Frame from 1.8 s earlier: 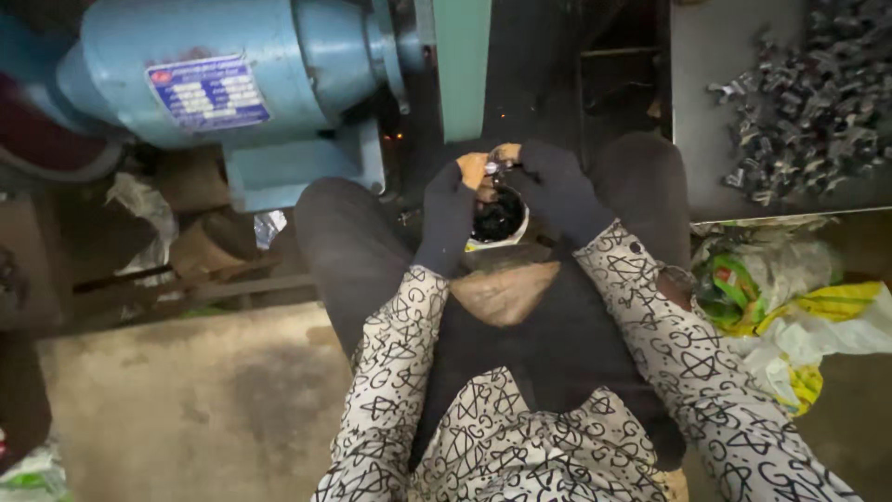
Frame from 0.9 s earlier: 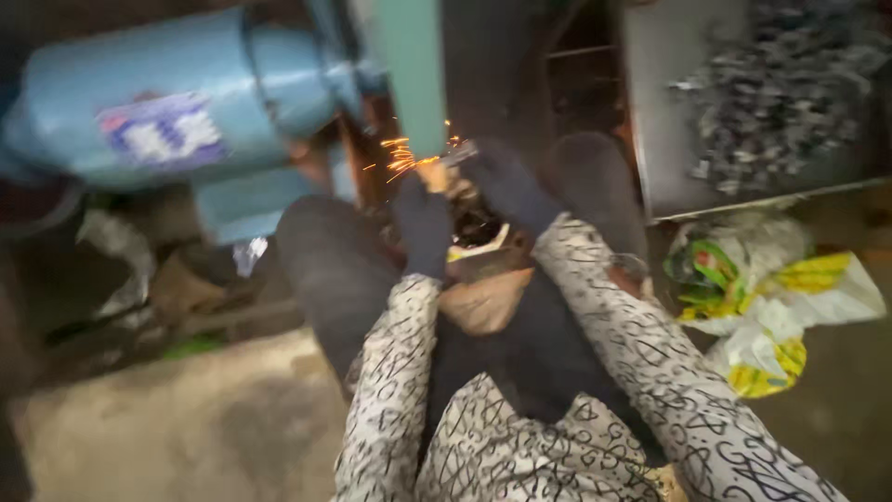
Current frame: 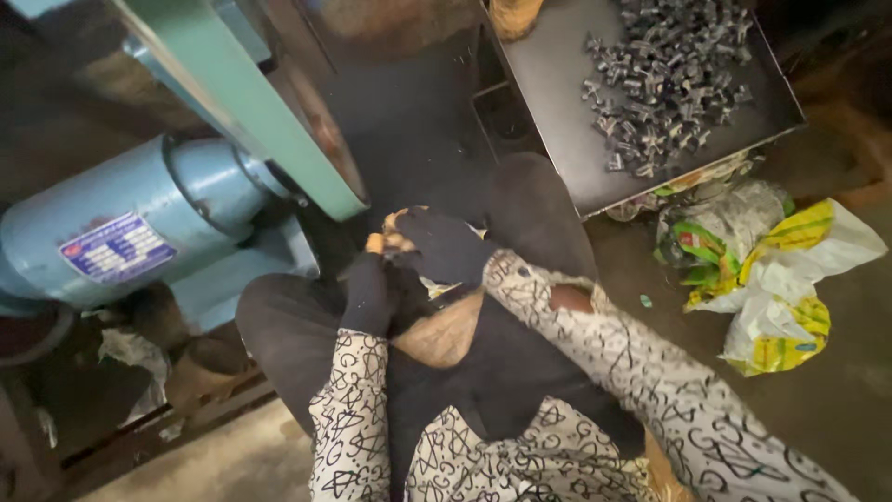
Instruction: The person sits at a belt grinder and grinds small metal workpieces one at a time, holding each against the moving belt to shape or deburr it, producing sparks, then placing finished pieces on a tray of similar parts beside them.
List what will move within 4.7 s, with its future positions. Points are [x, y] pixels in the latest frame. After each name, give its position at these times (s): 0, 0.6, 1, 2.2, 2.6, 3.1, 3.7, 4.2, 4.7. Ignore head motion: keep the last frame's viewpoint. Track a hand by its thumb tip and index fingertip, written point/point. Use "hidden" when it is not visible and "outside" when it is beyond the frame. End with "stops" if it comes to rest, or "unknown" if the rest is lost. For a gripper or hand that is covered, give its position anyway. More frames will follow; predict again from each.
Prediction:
small metal workpiece: [503, 153] [390, 251] [385, 230] [385, 215] [381, 224] [395, 209] [382, 229] [387, 202] hidden
left hand: [375, 235]/[397, 230] [378, 242]/[372, 225] [375, 243]/[382, 230] [387, 228]/[387, 216] [369, 232]/[378, 220] [393, 222]/[396, 222] [373, 231]/[366, 229] [382, 237]/[375, 223] [439, 271]/[436, 268]
right hand: [393, 254]/[387, 225] [395, 256]/[395, 262] [396, 241]/[393, 247] [403, 223]/[393, 216] [391, 230]/[391, 231] [411, 213]/[408, 215] [392, 224]/[389, 227] [388, 210]/[386, 213] [569, 31]/[567, 28]

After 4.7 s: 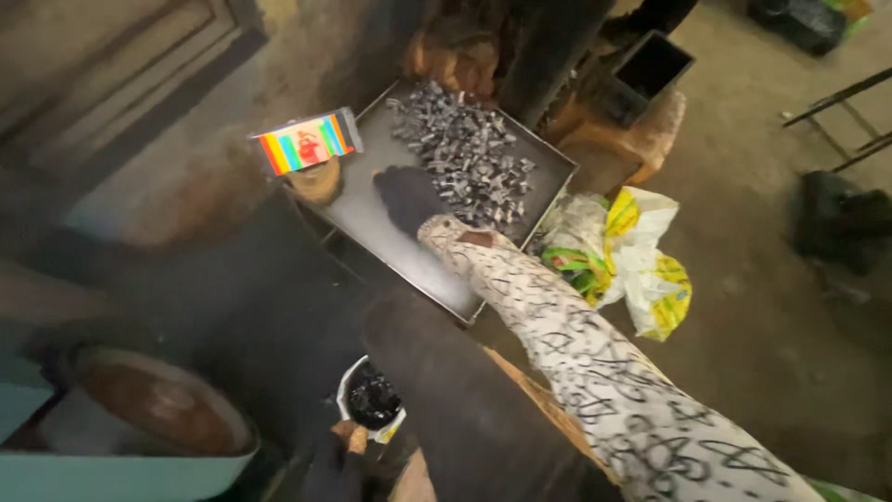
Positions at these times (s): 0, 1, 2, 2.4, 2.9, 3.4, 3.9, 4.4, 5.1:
small metal workpiece: hidden [274, 428] [294, 426] [275, 420] [304, 403] [289, 420] [287, 406] hidden hidden
small metal workpiece: hidden hidden hidden hidden hidden hidden hidden [347, 243] [300, 448]
left hand: [369, 439]/[364, 435] [280, 449]/[283, 430] [292, 441]/[283, 424] [276, 447]/[278, 432] [299, 425]/[290, 414] [278, 446]/[274, 439] [291, 434]/[292, 423] [350, 420]/[342, 407] [276, 454]/[285, 432]
right hand: [374, 179]/[370, 177] [296, 433]/[293, 435] [309, 427]/[307, 421] [284, 419]/[288, 413] [307, 415]/[294, 406] [295, 424]/[290, 424] [290, 410]/[291, 416] [350, 241]/[354, 224] [310, 463]/[314, 467]

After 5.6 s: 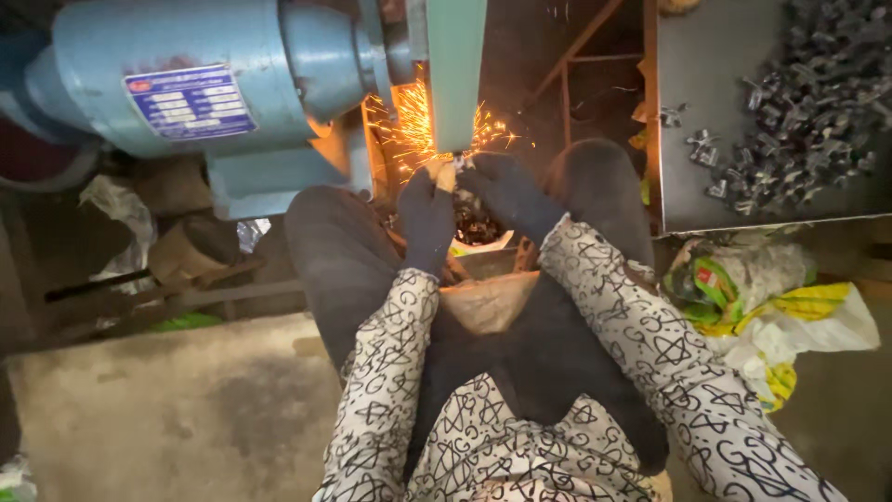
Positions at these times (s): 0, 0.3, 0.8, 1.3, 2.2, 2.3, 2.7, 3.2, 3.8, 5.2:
small metal workpiece: [672, 116] [672, 116] [672, 116] [672, 116] [672, 116] [672, 116] [672, 116] [506, 171] [457, 160] [473, 159]
left hand: [448, 171]/[450, 166] [457, 179]/[454, 175] [463, 175]/[465, 161] [451, 179]/[451, 167] [448, 166]/[448, 164] [450, 175]/[451, 170] [480, 201]/[473, 186] [462, 168]/[468, 161] [449, 173]/[454, 164] [456, 172]/[453, 177]
right hand: [459, 175]/[464, 177] [472, 177]/[465, 168] [480, 183]/[478, 178] [477, 165]/[478, 169] [468, 169]/[464, 163] [476, 169]/[472, 167] [570, 156]/[576, 126] [504, 178]/[514, 169] [464, 177]/[465, 178] [478, 165]/[475, 168]

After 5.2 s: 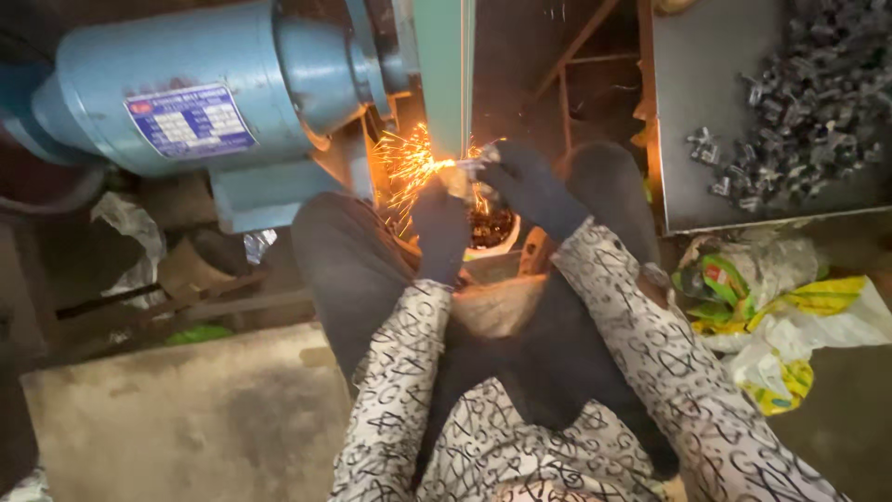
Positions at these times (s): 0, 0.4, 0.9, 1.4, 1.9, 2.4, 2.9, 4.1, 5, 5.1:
small metal workpiece: [472, 165] [477, 197] [469, 163] hidden hidden hidden hidden hidden hidden hidden
small metal workpiece: [700, 139] [700, 139] [700, 139] [609, 152] [503, 168] [455, 169] [471, 166] [464, 167] [475, 187] [469, 174]
left hand: [456, 178]/[454, 183] [462, 188]/[460, 177] [447, 185]/[445, 183] [492, 231]/[478, 209] [458, 179]/[469, 174] [448, 182]/[455, 170] [464, 183]/[466, 177] [449, 179]/[459, 169] [453, 188]/[444, 173] [448, 178]/[447, 171]
right hand: [477, 170]/[475, 173] [494, 213]/[483, 192] [473, 174]/[468, 179] [637, 137]/[656, 126] [507, 195]/[511, 157] [464, 186]/[461, 185] [474, 181]/[465, 180] [476, 173]/[474, 180] [477, 191]/[467, 193] [469, 179]/[461, 184]

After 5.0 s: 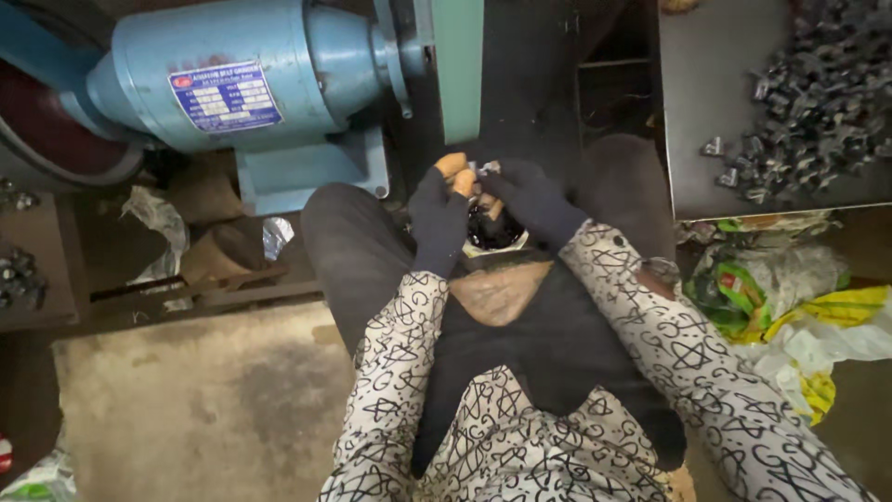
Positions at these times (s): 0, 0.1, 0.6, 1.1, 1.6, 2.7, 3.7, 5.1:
small metal workpiece: [485, 172] [480, 160] [489, 147] hidden hidden hidden hidden hidden
small metal workpiece: [714, 146] [714, 146] [714, 146] [694, 106] [474, 189] [483, 150] [501, 152] [488, 156]
left hand: [464, 175]/[456, 161] [460, 166]/[459, 161] [462, 172]/[451, 154] [516, 205]/[513, 195] [461, 178]/[471, 166] [477, 169]/[476, 174] [479, 166]/[480, 164] [468, 173]/[463, 172]
right hand: [487, 177]/[478, 181] [480, 166]/[473, 173] [501, 153]/[497, 150] [679, 110]/[675, 112] [480, 198]/[477, 209] [490, 165]/[484, 159] [506, 160]/[501, 153] [489, 159]/[483, 158]

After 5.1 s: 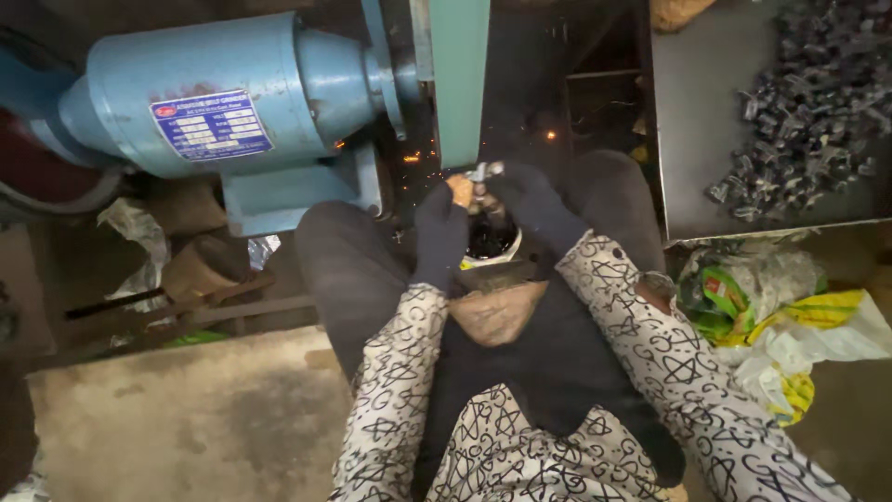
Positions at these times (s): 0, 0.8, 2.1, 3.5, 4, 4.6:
small metal workpiece: hidden [668, 142] [471, 178] [486, 192] [470, 170] hidden
left hand: [462, 191]/[457, 189] [520, 215]/[535, 211] [462, 190]/[465, 185] [473, 187]/[471, 180] [455, 180]/[454, 177] [482, 235]/[477, 224]
right hand: [483, 178]/[477, 176] [656, 159]/[653, 142] [478, 193]/[474, 194] [498, 202]/[492, 176] [470, 180]/[467, 179] [596, 157]/[620, 130]

